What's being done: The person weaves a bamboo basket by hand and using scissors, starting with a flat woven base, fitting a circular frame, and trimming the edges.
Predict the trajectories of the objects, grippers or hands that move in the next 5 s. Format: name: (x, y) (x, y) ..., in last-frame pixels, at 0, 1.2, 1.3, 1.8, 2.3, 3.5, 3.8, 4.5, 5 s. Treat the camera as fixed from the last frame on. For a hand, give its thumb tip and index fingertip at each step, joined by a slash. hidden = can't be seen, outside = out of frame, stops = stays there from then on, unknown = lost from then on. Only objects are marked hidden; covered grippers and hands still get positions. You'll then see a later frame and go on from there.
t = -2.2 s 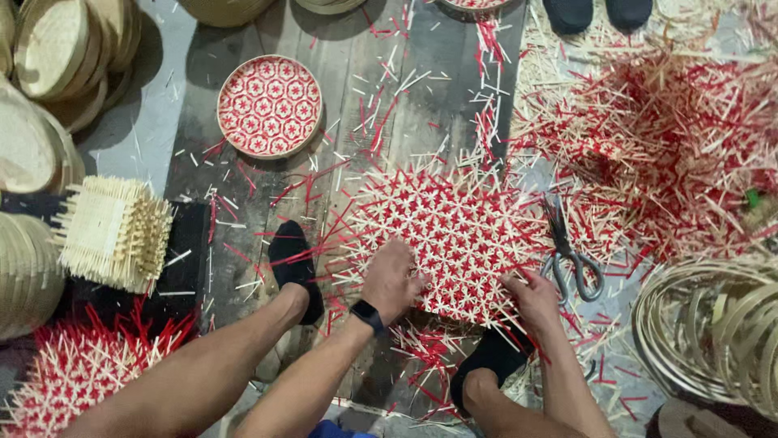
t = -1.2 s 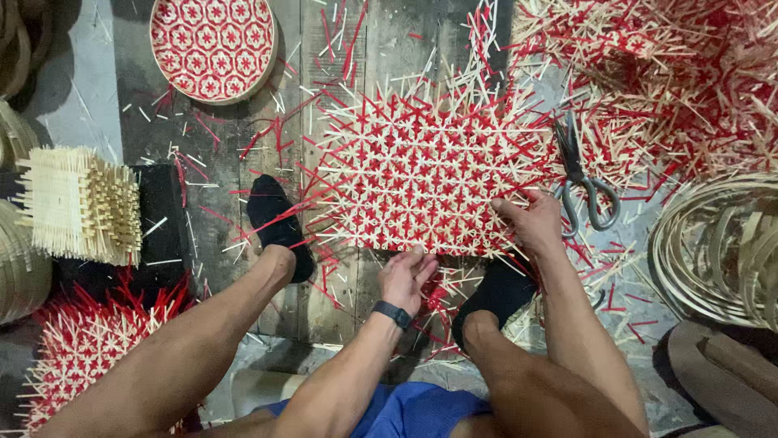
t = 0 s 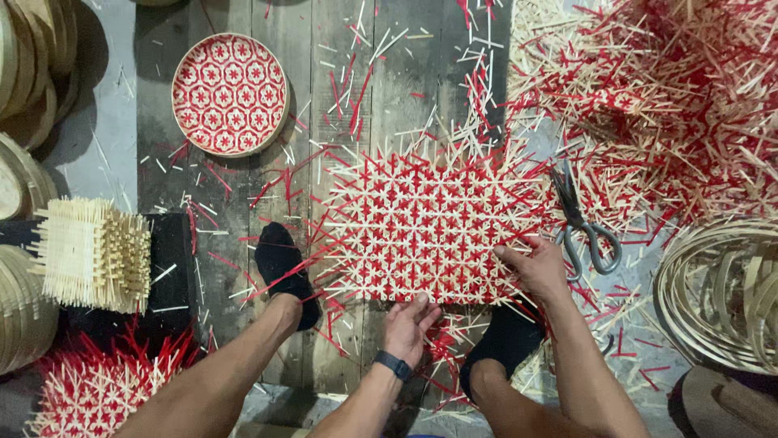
red and cream woven bamboo mat: (433, 234) (429, 229) (429, 231) (434, 233) (439, 234) (537, 270) stops
left hand: (421, 297)/(418, 300) (420, 292)/(419, 295) (420, 294)/(418, 296) (423, 295)/(417, 298) (421, 297)/(415, 297) (466, 320)/(465, 314) (473, 307)/(471, 301) (490, 300)/(488, 294) (489, 293)/(488, 290)
right hand: (498, 251)/(501, 244) (498, 246)/(501, 237) (497, 246)/(502, 236) (498, 247)/(503, 234) (532, 239)/(541, 230) outside outside outside outside

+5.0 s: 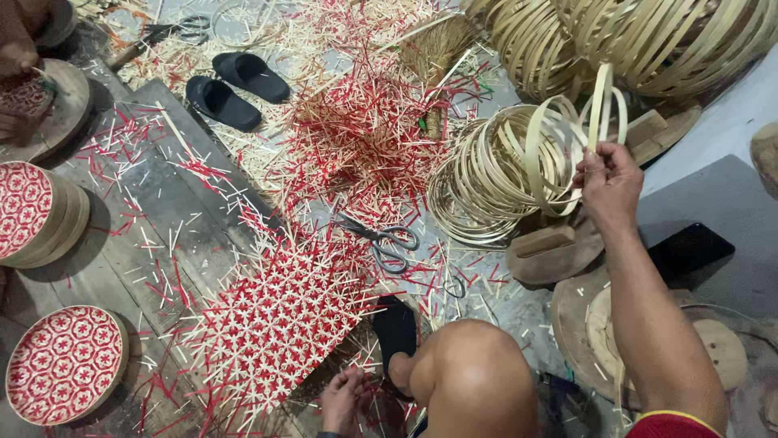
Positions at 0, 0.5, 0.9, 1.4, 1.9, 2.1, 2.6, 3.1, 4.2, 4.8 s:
thin bamboo hoop: (598, 119) (530, 92) (314, 272) (309, 290) (311, 297) (267, 278) (218, 320) (244, 325) (227, 278) (189, 281)
left hand: (358, 371)/(358, 370) (346, 306)/(357, 301) (211, 294)/(236, 296) (209, 309)/(224, 319) (214, 305)/(225, 326) (179, 319)/(203, 329) (95, 340)/(98, 325) (137, 331)/(152, 351) (127, 338)/(152, 349) (128, 352)/(152, 360)
right hand: (589, 153)/(587, 151) (516, 163)/(512, 160) (385, 194)/(366, 215) (348, 205)/(348, 232) (331, 206)/(346, 228) (334, 211)/(329, 217) (218, 227)/(215, 256) (252, 248)/(268, 273) (292, 217)/(280, 236) (282, 261)/(279, 292)

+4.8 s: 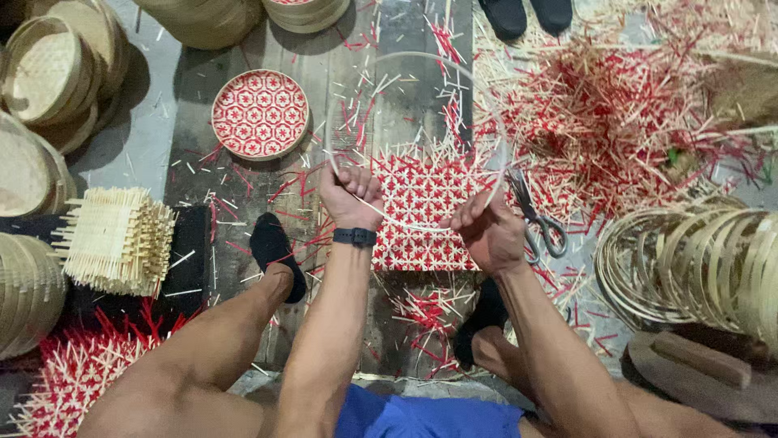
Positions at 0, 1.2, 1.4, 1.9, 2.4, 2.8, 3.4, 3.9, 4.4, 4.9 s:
thin bamboo hoop: (417, 142) (431, 193) (420, 207) (411, 209) (411, 211) (414, 217) (412, 222) (413, 211) stops
left hand: (331, 159)/(343, 179) (351, 167)/(364, 181) (362, 200)/(355, 193) (359, 217)/(355, 212) (356, 217)/(353, 214) (360, 221)/(357, 219) (361, 226)/(356, 223) (389, 182)/(383, 165) (408, 164)/(405, 167) (411, 169)/(411, 165)
right hand: (502, 188)/(480, 211) (504, 183)/(499, 187) (477, 200)/(481, 195) (462, 203)/(466, 198) (460, 206)/(466, 204) (466, 214)/(472, 212) (465, 221)/(467, 222) (397, 255)/(409, 201) (385, 268)/(388, 229) (389, 231)/(405, 202)

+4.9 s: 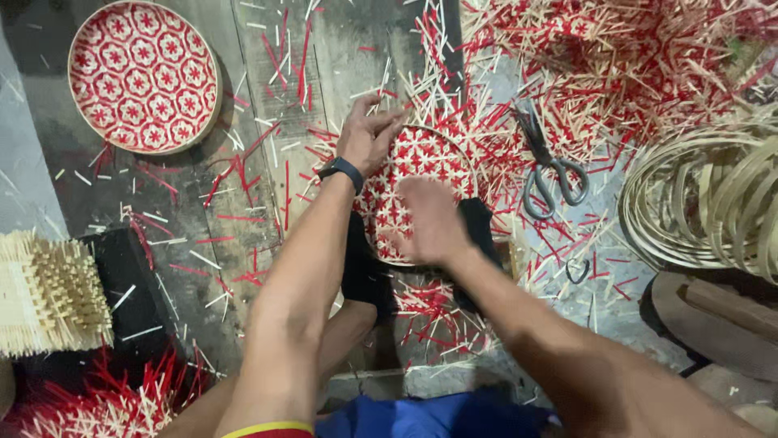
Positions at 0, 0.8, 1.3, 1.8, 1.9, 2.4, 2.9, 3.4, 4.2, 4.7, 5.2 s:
red and cream woven bamboo mat: (416, 183) (411, 201) (438, 202) (409, 209) (409, 209) (419, 211) (410, 220) (409, 217) (417, 219) (415, 224) (423, 227)
thin bamboo hoop: (418, 195) (410, 201) (436, 195) hidden hidden hidden hidden hidden hidden hidden hidden
large metal scissors: (547, 162) (547, 162) (547, 162) (554, 173) (548, 174) (541, 198) (490, 231) (532, 218) (471, 192) stops
round wooden mold with block handle: hidden hidden hidden (408, 206) (409, 207) (418, 212) (411, 220) (409, 220) (418, 225) (415, 227) (421, 228)
left hand: (401, 123)/(401, 112) (394, 131)/(393, 132) (447, 174)/(432, 140) (388, 265)/(398, 242) (389, 272)/(393, 234) (442, 242)/(426, 185) (436, 250)/(423, 192) (428, 250)/(401, 188) (434, 249)/(400, 186) (424, 252)/(408, 186) (425, 258)/(407, 195)
right hand: (385, 231)/(401, 184) (439, 126)/(441, 150) (774, 143)/outside (545, 215)/(551, 207) (540, 211)/(561, 194) (529, 231)/(533, 222) (468, 249)/(471, 249) (512, 228)/(525, 227) (482, 204)/(505, 192) (477, 212)/(499, 199) (479, 207)/(503, 184)

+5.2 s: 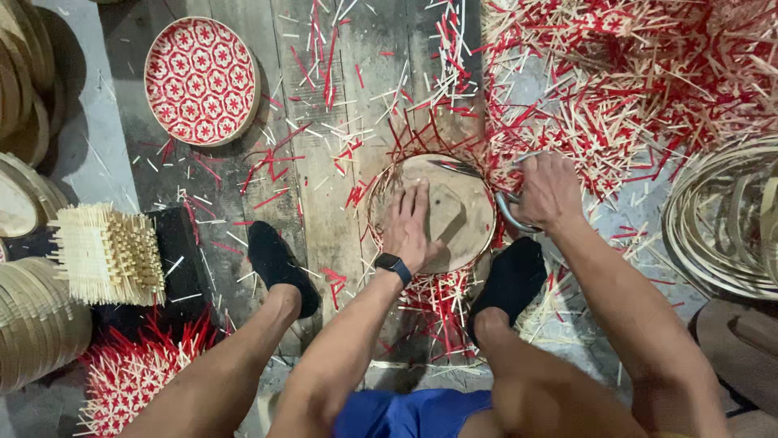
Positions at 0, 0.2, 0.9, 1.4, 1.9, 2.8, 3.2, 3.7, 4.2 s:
red and cream woven bamboo mat: (434, 212) (429, 214) (427, 221) (431, 224) (427, 226) (419, 232) stops
large metal scissors: (492, 183) (508, 193) (519, 188) (492, 180) (490, 183) (488, 187) (482, 189) (501, 187) (493, 189)
round wooden mold with block handle: (435, 213) (432, 214) (428, 221) (432, 225) (429, 227) (421, 233) (418, 233) stops
left hand: (439, 243)/(421, 179) (431, 247)/(427, 180) (433, 227)/(365, 160) (444, 232)/(372, 181) (463, 252)/(450, 205) (452, 256)/(417, 191) (456, 244)/(391, 208) (444, 240)/(391, 202) (439, 246)/(397, 200)
right hand: (505, 198)/(535, 175) (518, 202)/(543, 177) (530, 200)/(562, 186) (519, 182)/(529, 169) (517, 191)/(531, 182) (508, 200)/(526, 180) (504, 202)/(521, 184) (509, 207)/(541, 185) (504, 203)/(530, 186)

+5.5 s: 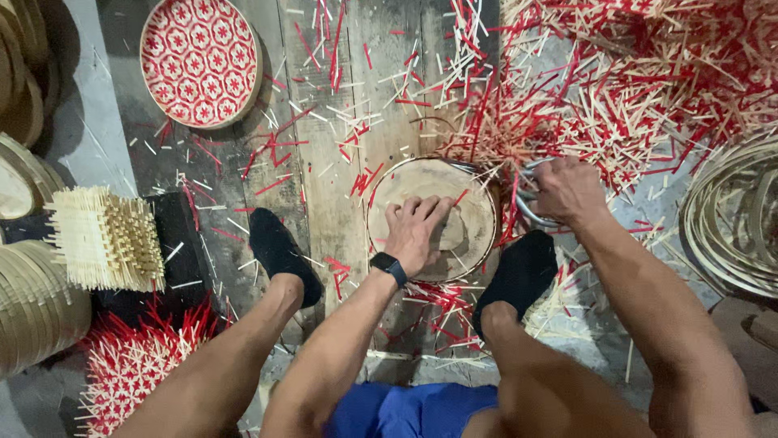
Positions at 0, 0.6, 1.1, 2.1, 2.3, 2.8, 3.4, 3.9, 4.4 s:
thin bamboo hoop: (432, 220) (433, 226) (438, 227) (445, 227) (445, 228) (438, 222) (440, 210) (446, 182) (446, 181)
large metal scissors: (511, 180) (508, 182) (626, 167) stops
round wooden mold with block handle: (432, 220) (433, 226) (438, 227) (445, 227) (445, 228) (438, 222) (440, 210) (446, 182) (446, 181)
left hand: (436, 259)/(449, 199) (428, 262)/(462, 215) (423, 197)/(412, 173) (434, 162)/(431, 165) (433, 161)/(430, 162) (378, 225)/(377, 223) (378, 216)/(378, 215) (409, 239)/(407, 236) (409, 235)/(407, 234)
right hand: (525, 191)/(545, 176) (533, 193)/(547, 177) (592, 187)/(652, 180) (503, 207)/(505, 210) (502, 209)/(507, 209) (493, 228)/(500, 229) (503, 213)/(506, 209) stops

